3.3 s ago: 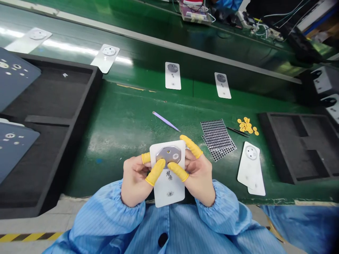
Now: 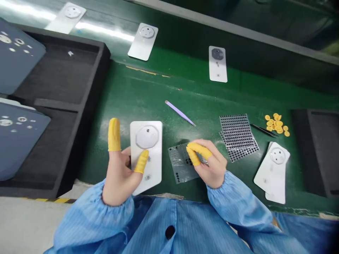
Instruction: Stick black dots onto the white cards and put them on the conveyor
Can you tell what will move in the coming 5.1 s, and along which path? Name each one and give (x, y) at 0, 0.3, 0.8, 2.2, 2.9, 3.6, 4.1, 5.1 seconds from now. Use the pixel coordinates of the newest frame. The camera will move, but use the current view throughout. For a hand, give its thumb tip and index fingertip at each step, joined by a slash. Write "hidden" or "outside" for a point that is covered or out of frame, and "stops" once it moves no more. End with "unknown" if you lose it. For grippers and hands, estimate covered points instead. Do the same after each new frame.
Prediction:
white card with round grey disc: (146, 157) (169, 171) (170, 173) hidden (171, 180) (169, 174) (173, 176) (180, 171)
clear plastic sheet with a few black dots: (184, 162) (195, 147) (195, 147) (191, 157) (193, 158) hidden hidden (205, 144)
left hand: (152, 156)/(121, 124) (170, 171)/(164, 149) (172, 175)/(163, 149) unknown
right hand: (188, 150)/(185, 147) (182, 169)/(171, 162) (176, 179)/(171, 161) (193, 160)/(189, 154) (187, 158)/(182, 152) (181, 172)/(165, 166) (176, 178)/(169, 163) (178, 161)/(184, 138)

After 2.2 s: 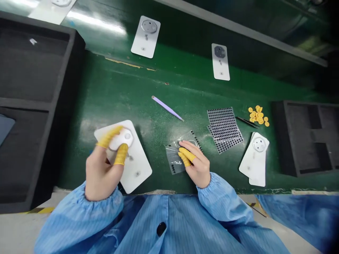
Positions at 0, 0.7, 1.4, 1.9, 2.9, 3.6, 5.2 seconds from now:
white card with round grey disc: hidden (161, 176) (159, 170) (164, 171) (168, 166) (169, 166) (259, 164)
white card with round grey disc: (221, 62) (221, 62) (221, 62) (221, 62) (221, 62) (221, 62) (259, 65)
clear plastic sheet with a few black dots: (181, 152) (182, 154) hidden hidden (193, 139) stops
right hand: (183, 156)/(179, 150) (176, 155)/(171, 149) (168, 170)/(151, 164) (164, 175)/(157, 160) (166, 158)/(172, 134) (170, 159)/(175, 134) (266, 78)/(256, 84)

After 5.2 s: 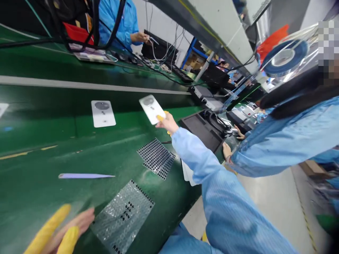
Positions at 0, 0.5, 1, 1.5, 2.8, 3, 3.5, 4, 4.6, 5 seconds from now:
white card with round grey disc: (153, 109) (136, 149) outside outside outside outside outside outside outside outside
clear plastic sheet with a few black dots: (123, 215) (125, 205) (123, 223) (121, 231) (99, 224) (99, 224) (99, 224) (99, 224) (117, 225) (116, 206)
right hand: (156, 117)/(156, 121) (127, 222)/(114, 222) (117, 239)/(104, 238) (107, 220)/(101, 223) outside outside outside outside (121, 230)/(107, 228) (119, 221)/(106, 222)

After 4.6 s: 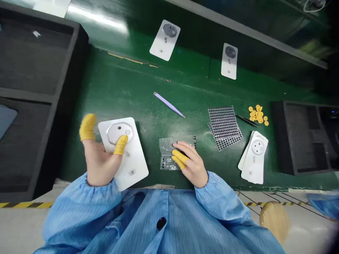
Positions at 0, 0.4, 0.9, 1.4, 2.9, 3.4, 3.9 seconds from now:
white card with round grey disc: (124, 153) (160, 176) (162, 174) (157, 163) (237, 157) hidden hidden
white card with round grey disc: (229, 61) (229, 61) (229, 61) (229, 61) (229, 61) (229, 61) (254, 64)
clear plastic sheet with a few black dots: (176, 153) (184, 141) (188, 143) stops
left hand: (129, 139)/(105, 120) (167, 161)/(170, 154) (165, 158)/(170, 153) (151, 155)/(151, 143) unknown
right hand: (176, 158)/(171, 150) (182, 153)/(178, 146) (174, 150)/(170, 147) (170, 157)/(157, 151) (245, 146)/(262, 131) (261, 95)/(269, 90) (257, 66)/(253, 69)

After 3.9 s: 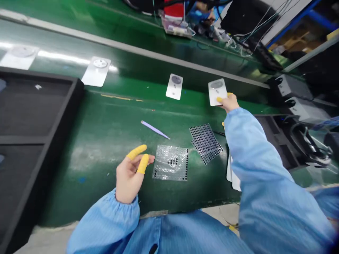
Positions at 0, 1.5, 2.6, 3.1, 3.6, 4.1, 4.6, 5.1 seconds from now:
white card with round grey disc: (218, 92) (137, 190) (150, 182) (150, 189) (152, 190) (151, 187) (144, 192) (150, 194)
left hand: (149, 156)/(145, 145) (143, 181)/(146, 167) (149, 179)/(137, 158) (157, 179)/(158, 172) (151, 187)/(163, 178) (157, 176)/(159, 171) (137, 191)/(119, 165) (147, 192)/(150, 183)
right hand: (217, 96)/(215, 97) (164, 169)/(161, 169) (158, 187)/(150, 173) (173, 172)/(168, 165) (163, 179)/(158, 173) (161, 170)/(158, 170) (162, 174)/(157, 170) (156, 200)/(147, 183)

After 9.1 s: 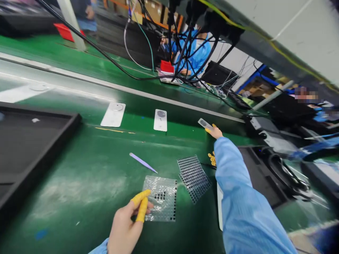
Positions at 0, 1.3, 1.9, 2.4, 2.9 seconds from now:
white card with round grey disc: (206, 125) (134, 238) (136, 233) (117, 230) (125, 231)
left hand: (142, 211)/(150, 199) (143, 224)/(144, 219) (139, 227)/(146, 219) (115, 233)/(106, 209) (125, 240)/(123, 214)
right hand: (208, 127)/(211, 125) (163, 216)/(159, 208) (149, 222)/(144, 218) (146, 223)/(139, 213) (134, 244)/(129, 223)

